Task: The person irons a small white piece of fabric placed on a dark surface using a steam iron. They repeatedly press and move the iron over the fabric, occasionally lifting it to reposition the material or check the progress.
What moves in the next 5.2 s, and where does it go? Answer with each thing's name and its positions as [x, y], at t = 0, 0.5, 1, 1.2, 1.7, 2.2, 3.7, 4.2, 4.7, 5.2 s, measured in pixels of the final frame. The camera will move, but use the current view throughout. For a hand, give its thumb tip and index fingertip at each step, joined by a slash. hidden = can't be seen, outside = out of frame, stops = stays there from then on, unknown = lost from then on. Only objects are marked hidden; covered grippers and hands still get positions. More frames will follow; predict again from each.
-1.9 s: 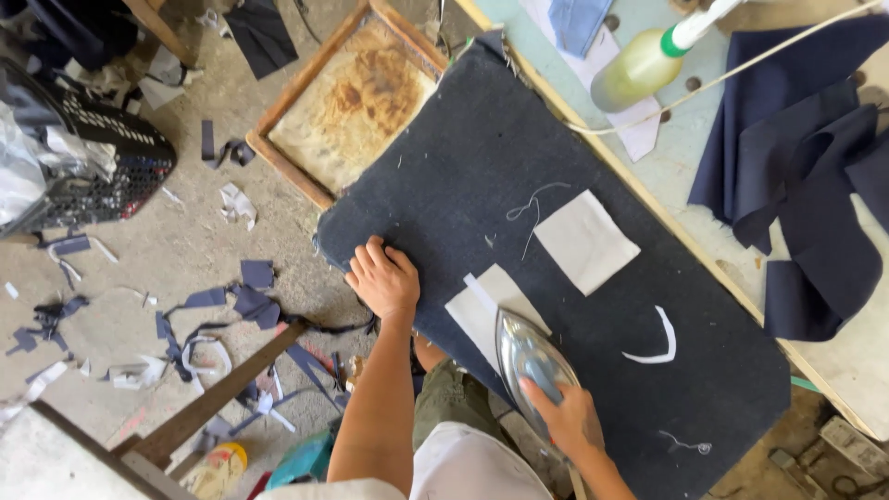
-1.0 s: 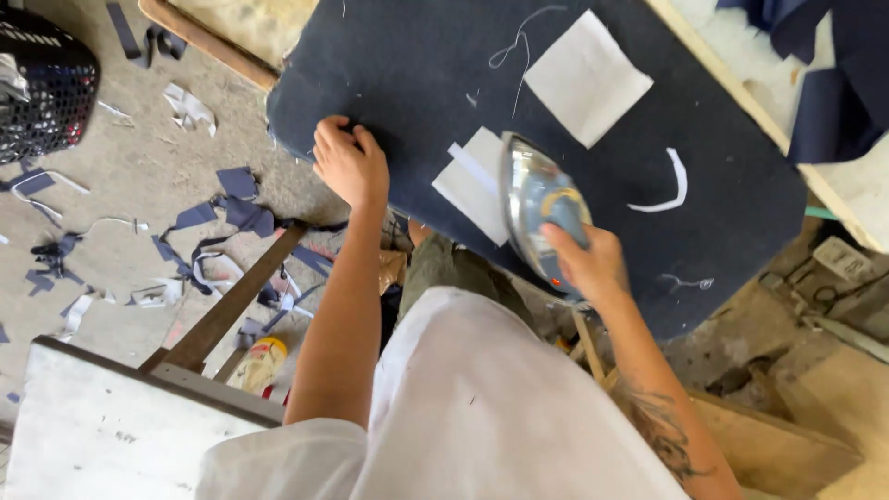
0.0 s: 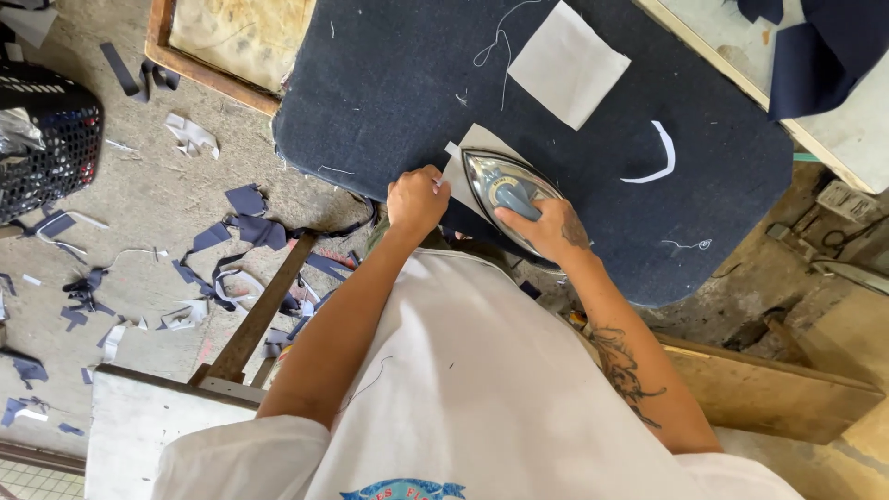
blue and chrome steam iron: [511, 197] [513, 205] [590, 274] [646, 263] [742, 255] [696, 271] stops
white fabric square with fused strip: [483, 167] [483, 167] [495, 176] [497, 179] [438, 87] [409, 58] stops
white fabric square: [568, 65] [568, 65] [568, 65] [568, 65] [568, 65] [568, 65] [459, 182] stops
narrow white interfacing strip: [668, 160] [668, 160] [668, 160] [668, 160] [668, 160] [668, 160] [656, 134] [528, 196] [474, 226] [450, 228]
left hand: [444, 187]/[439, 181] [444, 180]/[436, 181] [482, 175]/[455, 161] [470, 162]/[460, 160] [395, 65]/[393, 87] [450, 78]/[459, 53] [392, 193]/[414, 182] [466, 189]/[469, 173] [463, 183]/[473, 189] [415, 205]/[434, 201]
right hand: [499, 214]/[535, 238] [498, 218]/[535, 248] [594, 285]/[598, 309] [646, 282]/[650, 290] [680, 267]/[695, 274] [622, 272]/[644, 266] [642, 148]/[663, 136] [523, 198]/[544, 175] [474, 238]/[481, 224] [471, 252]/[472, 245]

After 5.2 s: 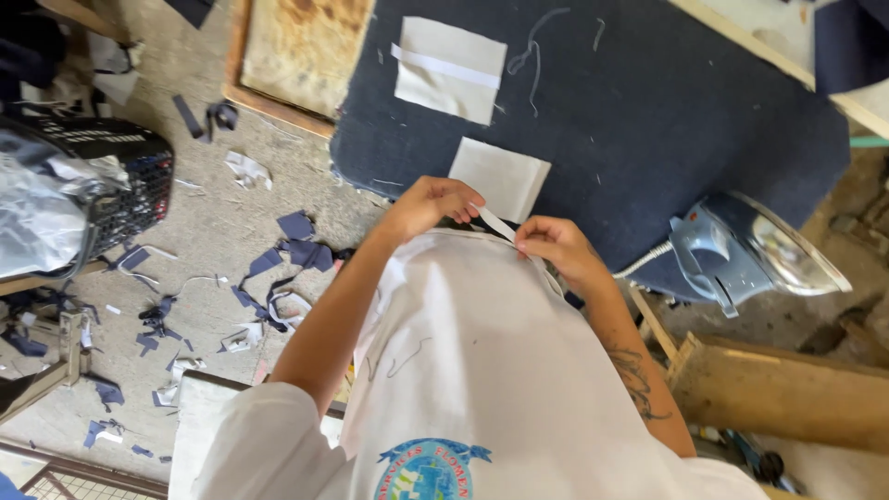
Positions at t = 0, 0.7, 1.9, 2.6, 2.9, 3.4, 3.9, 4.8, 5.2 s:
blue and chrome steam iron: [750, 253] [750, 253] [750, 253] [750, 253] [750, 253] [750, 253] [750, 253] [787, 228] [616, 233]
narrow white interfacing strip: [497, 225] [500, 189] [492, 181] [495, 185] [493, 182] stops
left hand: [464, 204]/[481, 199] [452, 168]/[458, 165] [447, 164]/[444, 163] [457, 176]/[455, 163] [492, 224]/[509, 202] [496, 233]/[519, 199] [500, 228]/[523, 195] [506, 230]/[519, 192] [503, 234]/[516, 196]
right hand: [519, 247]/[519, 241] [541, 201]/[540, 205] [538, 201]/[537, 203] [542, 199]/[542, 204] [539, 197]/[541, 202] [601, 260]/[596, 269] [722, 299]/[727, 317] [784, 244]/[788, 246] [607, 241]/[640, 251]

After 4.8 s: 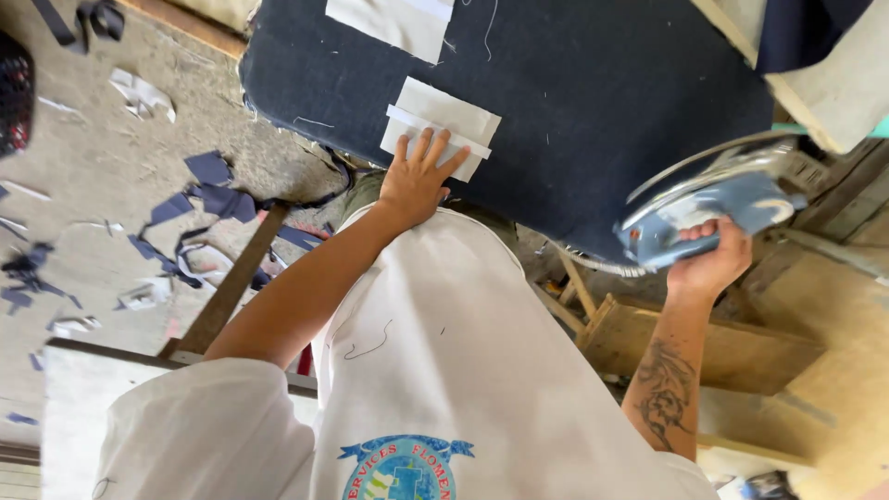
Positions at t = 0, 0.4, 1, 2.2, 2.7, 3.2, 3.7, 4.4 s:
blue and chrome steam iron: [715, 206] [562, 200] [538, 187] [520, 177] [515, 176] [526, 181] [497, 162] [508, 177]
left hand: [450, 190]/[467, 149] [447, 194]/[464, 152] [446, 195]/[462, 151] [443, 198]/[441, 140] [424, 183]/[438, 138] [418, 186]/[432, 137] [423, 184]/[418, 126] [426, 186]/[417, 126]
right hand: [712, 221]/[715, 223] [553, 208]/[583, 221] [527, 198]/[561, 210] [509, 190]/[544, 202] [504, 185]/[540, 197] [512, 191]/[549, 203] [485, 180]/[533, 186] [491, 185]/[537, 196]

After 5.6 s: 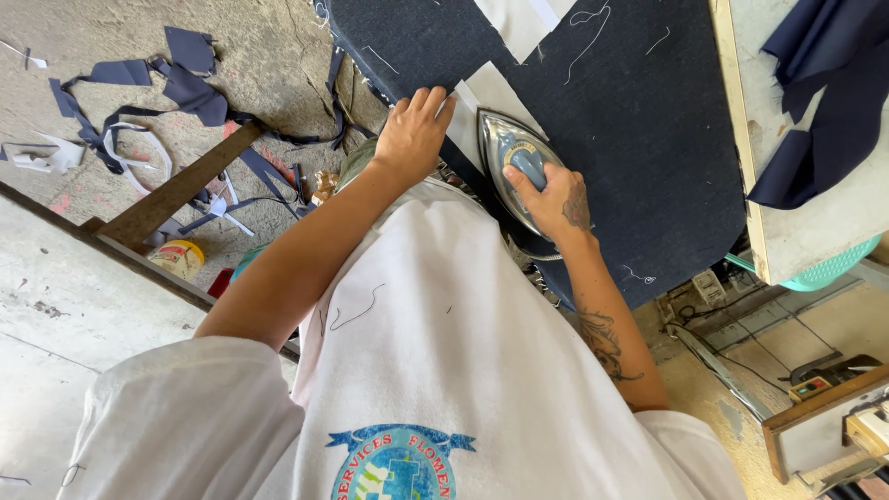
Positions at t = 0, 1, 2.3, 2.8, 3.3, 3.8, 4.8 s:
blue and chrome steam iron: [521, 169] [508, 160] [543, 202] [535, 195] [560, 209] [522, 170] [545, 205]
left hand: [426, 139]/[451, 96] [420, 134]/[437, 109] [471, 104]/[437, 88] [471, 103]/[436, 87] [464, 96]/[439, 94] [469, 102]/[435, 88] [475, 108]/[436, 82]
right hand: [507, 169]/[548, 197] [496, 159]/[535, 188] [534, 201]/[567, 229] [523, 196]/[560, 224] [549, 214]/[575, 245] [509, 178]/[545, 205] [533, 213]/[571, 236]

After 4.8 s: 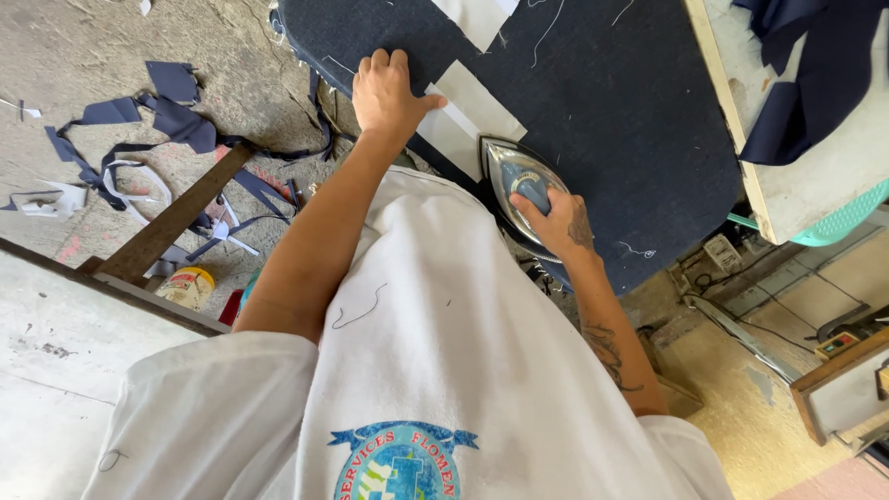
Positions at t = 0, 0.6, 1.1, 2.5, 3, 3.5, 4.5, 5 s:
blue and chrome steam iron: [525, 190] [573, 236] [507, 176] [478, 149] [483, 154] [484, 156] [524, 189] [527, 195]
left hand: [444, 101]/[402, 80] [446, 105]/[401, 81] [440, 100]/[399, 77] [420, 115]/[399, 96] [415, 118]/[398, 96] [410, 119]/[396, 98] [440, 104]/[437, 89] [438, 103]/[435, 92]
right hand: [514, 199]/[556, 218] [563, 242]/[576, 258] [497, 181]/[538, 203] [467, 154]/[514, 175] [470, 159]/[516, 180] [474, 162]/[517, 185] [511, 196]/[548, 220] [515, 202]/[553, 224]

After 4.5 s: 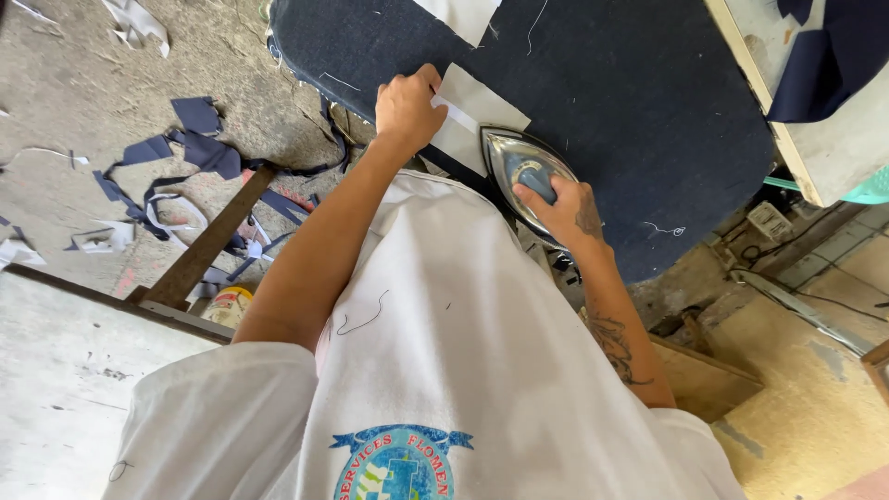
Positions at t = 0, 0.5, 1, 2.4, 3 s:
blue and chrome steam iron: [529, 181] [532, 186] [572, 220] [468, 140] [456, 133]
left hand: [439, 105]/[434, 92] [437, 105]/[433, 95] [435, 106]/[429, 92] [410, 116]/[387, 103] [400, 116]/[385, 105]
right hand: [517, 189]/[557, 209] [521, 195]/[563, 213] [560, 221]/[592, 245] [453, 144]/[502, 165] [444, 146]/[489, 168]

